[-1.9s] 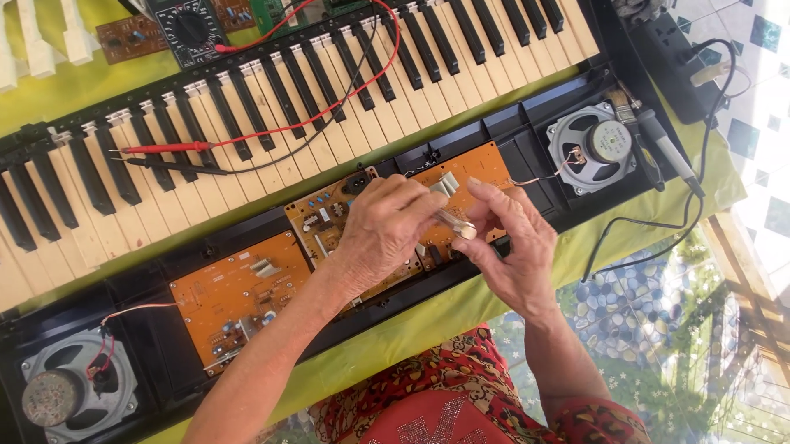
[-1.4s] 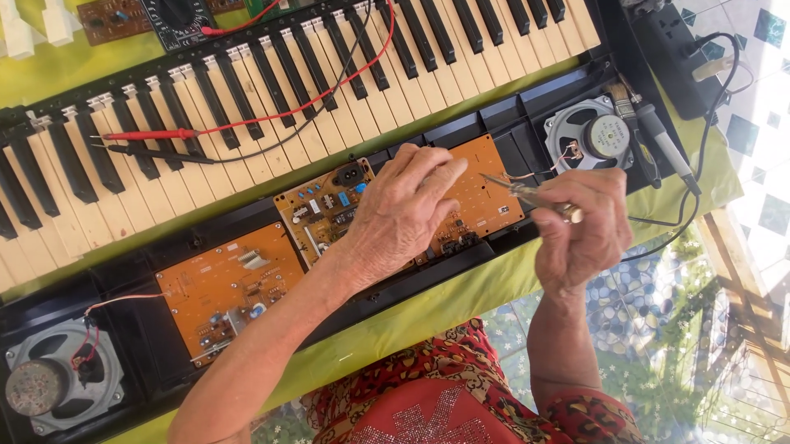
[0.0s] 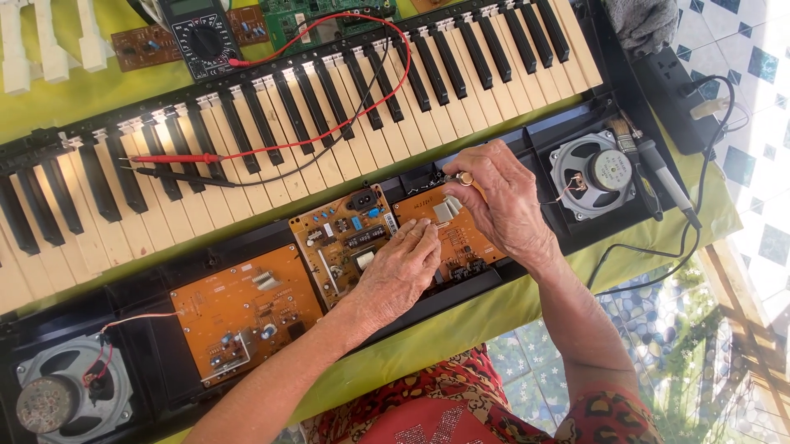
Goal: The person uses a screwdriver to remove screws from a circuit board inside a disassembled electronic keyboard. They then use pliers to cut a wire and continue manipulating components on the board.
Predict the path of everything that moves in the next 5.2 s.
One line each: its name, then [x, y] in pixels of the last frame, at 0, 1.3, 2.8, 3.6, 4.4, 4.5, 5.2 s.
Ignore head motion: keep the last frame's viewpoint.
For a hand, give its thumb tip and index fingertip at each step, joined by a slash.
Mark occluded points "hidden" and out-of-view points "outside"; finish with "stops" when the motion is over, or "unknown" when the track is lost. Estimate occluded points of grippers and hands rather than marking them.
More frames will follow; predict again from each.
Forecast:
screwdriver with brass end cap: [457, 179] [452, 177] [468, 265] [458, 255] [494, 246] [498, 244] [488, 273]
left hand: [433, 262]/[435, 245] [432, 262]/[435, 246] [439, 239]/[455, 217] [420, 237]/[434, 238] [453, 235]/[456, 235] [454, 237]/[458, 239] [448, 240]/[453, 247]
right hand: [440, 186]/[447, 168] [434, 180]/[440, 167] [435, 263]/[445, 242] [420, 244]/[427, 241] [454, 236]/[461, 239] [455, 236]/[469, 238] [451, 240]/[450, 241]

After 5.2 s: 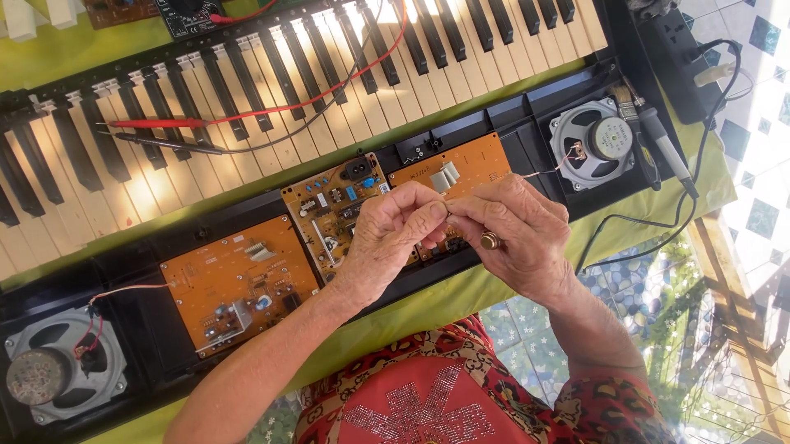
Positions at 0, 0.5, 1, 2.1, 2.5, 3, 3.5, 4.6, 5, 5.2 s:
screwdriver with brass end cap: [490, 239] [494, 218] [492, 210] [483, 215] [482, 215] [488, 216] [495, 213] [516, 213] [487, 224] [477, 222]
left hand: [449, 208]/[453, 214] [435, 250]/[427, 229] [434, 273]/[427, 233] [435, 269]/[429, 232] [435, 267]/[428, 231] [435, 267]/[427, 232] [434, 265]/[429, 233] [428, 262]/[427, 231] [425, 220]/[424, 210] [429, 212]/[422, 209]
right hand: [453, 206]/[452, 207] [450, 206]/[448, 206] [445, 220]/[439, 209] [437, 203]/[435, 206] [433, 206]/[435, 205] [437, 207]/[443, 208] [433, 206]/[440, 213] [486, 206]/[492, 195] [452, 232]/[457, 217] [445, 229]/[451, 213]

